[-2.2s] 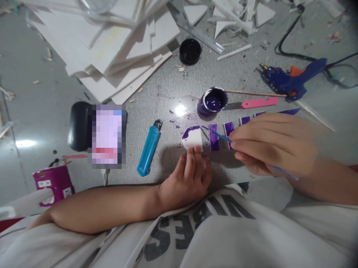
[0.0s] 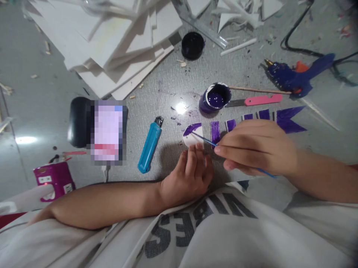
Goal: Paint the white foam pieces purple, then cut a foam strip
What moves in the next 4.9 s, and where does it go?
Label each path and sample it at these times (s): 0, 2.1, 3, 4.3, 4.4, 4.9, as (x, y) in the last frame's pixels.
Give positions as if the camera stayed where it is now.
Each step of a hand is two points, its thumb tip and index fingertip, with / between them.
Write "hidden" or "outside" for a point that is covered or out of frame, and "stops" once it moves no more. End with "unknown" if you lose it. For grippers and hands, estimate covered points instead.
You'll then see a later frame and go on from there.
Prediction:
thin blue paintbrush: (234, 155) (268, 117) (290, 89) (280, 119) (268, 123) (264, 120)
left hand: (206, 168)/(207, 156) (205, 165)/(206, 157) (205, 165)/(206, 157) (200, 163)/(202, 152) stops
right hand: (219, 159)/(216, 153) (252, 117)/(238, 127) (287, 85)/(254, 97) (252, 127)/(244, 136) (250, 127)/(242, 136) (248, 120)/(240, 129)

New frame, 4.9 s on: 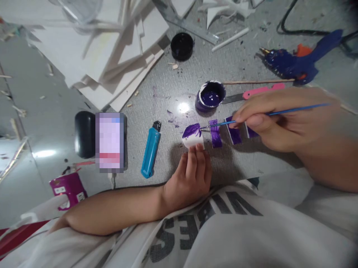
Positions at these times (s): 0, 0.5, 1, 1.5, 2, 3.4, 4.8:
thin blue paintbrush: (262, 115) (255, 114) (256, 110) (258, 116) (252, 120) (247, 125) (237, 134)
right hand: (244, 117)/(238, 126) (234, 114)/(231, 124) (237, 111)/(233, 122) (236, 118)/(232, 126) (231, 125)/(229, 131) (228, 129)/(226, 136) (220, 138)/(220, 141)

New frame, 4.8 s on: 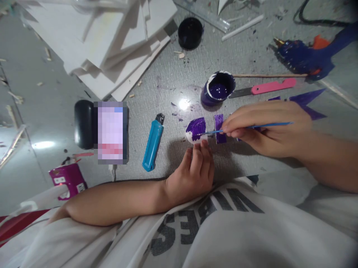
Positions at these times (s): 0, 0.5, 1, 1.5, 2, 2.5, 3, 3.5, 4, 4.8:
thin blue paintbrush: (245, 128) (248, 125) (247, 128) (244, 130) (238, 133) (241, 129) (243, 127) (241, 126) (238, 128) (240, 132)
right hand: (226, 132)/(226, 136) (229, 129)/(227, 133) (227, 132)/(225, 136) (225, 135)/(224, 140) (225, 135)/(222, 139) (227, 131)/(223, 138) (223, 130)/(218, 137) (222, 130)/(223, 136) (219, 131)/(223, 136) (221, 137)/(225, 142)

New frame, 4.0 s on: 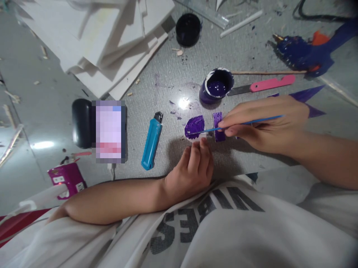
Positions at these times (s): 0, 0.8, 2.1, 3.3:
thin blue paintbrush: (236, 125) (238, 129) (268, 122) (269, 122)
right hand: (218, 129)/(221, 134) (219, 135)/(223, 140) (231, 131)/(239, 133) (241, 124)/(242, 128)

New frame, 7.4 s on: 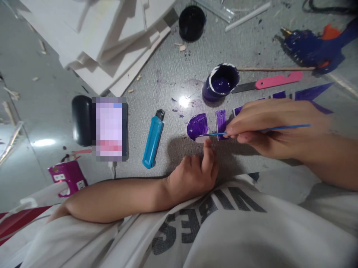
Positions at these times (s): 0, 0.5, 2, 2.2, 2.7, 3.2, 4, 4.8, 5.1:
thin blue paintbrush: (253, 131) (252, 128) (274, 124) (284, 113) (285, 120) (261, 127) (286, 125) (290, 125) (292, 126)
left hand: (209, 158)/(210, 150) (210, 157)/(211, 150) (207, 159)/(209, 150) (215, 165)/(216, 157) (211, 145)/(199, 111) (202, 140)/(204, 111) (203, 140)/(203, 112) (203, 140)/(202, 110) (202, 140)/(201, 109)
right hand: (230, 136)/(227, 139) (233, 134)/(230, 135) (244, 130)/(241, 134) (254, 119)/(250, 130) (260, 127)/(250, 134) (239, 132)/(237, 137) (245, 129)/(244, 134) (247, 129)/(243, 133) (246, 133)/(242, 134)

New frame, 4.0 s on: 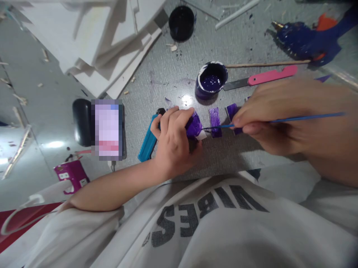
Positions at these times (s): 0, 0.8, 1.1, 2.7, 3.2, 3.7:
thin blue paintbrush: (271, 121) (274, 121) (276, 122) hidden (263, 115) (250, 128)
left hand: (197, 139)/(194, 111) (197, 138)/(193, 109) (197, 139)/(193, 108) (198, 138)/(199, 110) (199, 138)/(200, 112) (198, 139)/(203, 114)

